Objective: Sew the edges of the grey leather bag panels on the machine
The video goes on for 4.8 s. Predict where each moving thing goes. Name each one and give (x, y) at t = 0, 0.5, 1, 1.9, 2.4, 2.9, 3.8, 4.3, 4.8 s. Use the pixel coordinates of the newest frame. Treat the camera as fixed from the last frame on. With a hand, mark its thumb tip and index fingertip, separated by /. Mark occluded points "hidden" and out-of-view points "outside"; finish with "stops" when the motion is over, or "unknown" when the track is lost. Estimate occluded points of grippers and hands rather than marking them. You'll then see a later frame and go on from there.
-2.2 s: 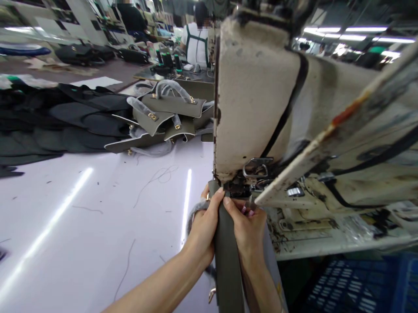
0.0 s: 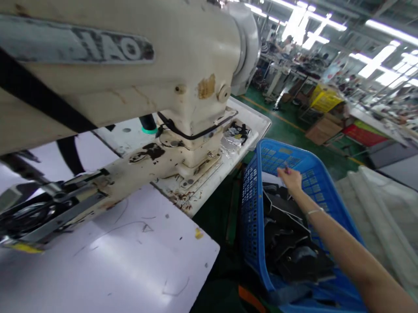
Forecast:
grey leather bag panel with wrapped handle: hidden (279, 204) (271, 180) hidden outside outside outside outside outside
pink thread snips: hidden hidden (347, 170) (81, 280) (61, 251) (58, 246) (51, 250) (44, 259) (15, 274)

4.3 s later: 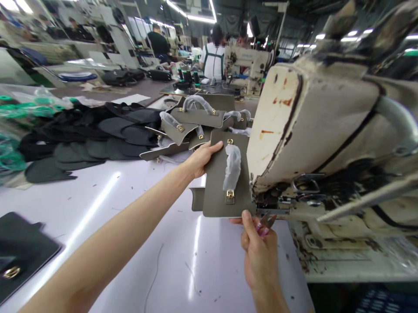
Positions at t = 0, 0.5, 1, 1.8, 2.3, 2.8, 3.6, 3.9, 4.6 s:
grey leather bag panel with wrapped handle: (227, 176) (227, 172) (227, 178) (224, 182) (219, 184) (219, 176) (225, 177) (225, 177) (221, 169)
pink thread snips: (265, 226) (255, 222) (256, 227) (263, 230) (270, 231) (268, 230) (269, 231) (270, 231) (261, 220)
left hand: (222, 142)/(225, 145) (222, 144)/(222, 142) (223, 165)/(218, 171) (230, 183)/(228, 178) unknown
right hand: (245, 212)/(239, 226) (237, 210)/(241, 232) (234, 217)/(245, 240) (245, 214)/(233, 226) (251, 214)/(238, 221) (250, 212)/(238, 222) (250, 212)/(240, 221) (250, 212)/(239, 221) (246, 204)/(236, 216)

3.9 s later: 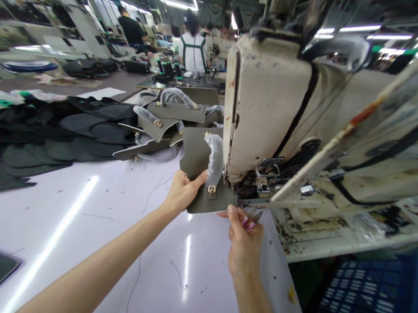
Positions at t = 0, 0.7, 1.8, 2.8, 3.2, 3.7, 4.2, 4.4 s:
grey leather bag panel with wrapped handle: (172, 197) (172, 197) (172, 197) (172, 197) (172, 197) (172, 197) (172, 197) (193, 185)
grey leather bag panel with wrapped handle: (206, 172) (201, 165) (177, 158) (139, 202) (135, 228) (161, 232) (201, 220) (202, 221)
pink thread snips: (250, 221) (242, 211) (238, 211) (245, 214) (249, 215) (252, 210) (252, 210) (266, 224)
left hand: (209, 174)/(205, 165) (206, 168)/(202, 161) (196, 176)/(187, 163) (197, 217)/(189, 205) (202, 228)/(192, 214) (207, 231)/(203, 214) (213, 282)/(216, 293) (195, 188)/(204, 182)
right hand: (231, 205)/(222, 214) (227, 197)/(219, 210) (226, 198)/(222, 217) unknown

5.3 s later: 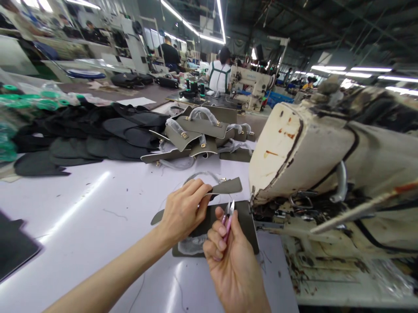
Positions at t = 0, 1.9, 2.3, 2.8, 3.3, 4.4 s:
grey leather bag panel with wrapped handle: (204, 233) (219, 238) (220, 238) (219, 236) (215, 236) (218, 231)
pink thread snips: (228, 219) (274, 244) (282, 246) (276, 240) (281, 245) (279, 257)
left hand: (208, 195)/(211, 192) (239, 257)/(235, 272) (239, 253)/(238, 278) (236, 249)/(239, 272) (240, 249)/(236, 275) (205, 260)/(211, 233)
right hand: (233, 210)/(221, 211) (258, 234)/(255, 251) (260, 238)/(254, 237) (252, 239)/(252, 249) (256, 243)/(253, 246) (252, 246)/(247, 246)

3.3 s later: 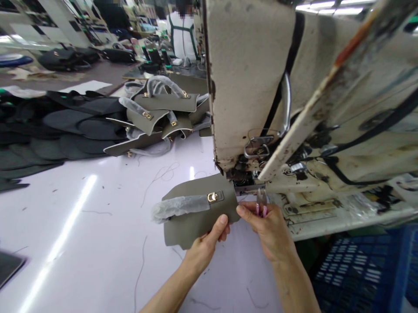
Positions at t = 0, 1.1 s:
pink thread snips: (261, 204) (261, 214)
left hand: (224, 216)/(225, 237) (190, 232)/(192, 208)

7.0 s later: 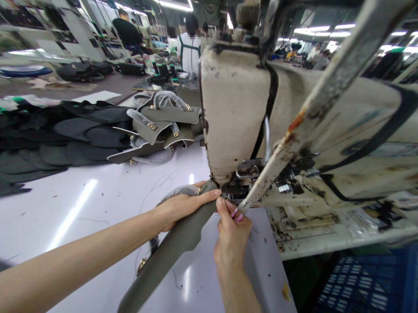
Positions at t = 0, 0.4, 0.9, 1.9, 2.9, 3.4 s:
grey leather bag panel with wrapped handle: (175, 245) (216, 252) (230, 252) (226, 255) (227, 256) (226, 252)
pink thread snips: (238, 213) (248, 211) (253, 210) (251, 213) (259, 228) (261, 225)
left hand: (217, 192)/(214, 196) (220, 197)/(220, 202) (222, 197)/(220, 196) (171, 248)/(173, 231) (228, 223)/(225, 221) (225, 208)/(231, 223)
right hand: (219, 199)/(215, 205) (224, 203)/(221, 207) (227, 209)/(225, 214) (227, 211)/(225, 221) (238, 226)/(232, 226) (237, 222)/(238, 240)

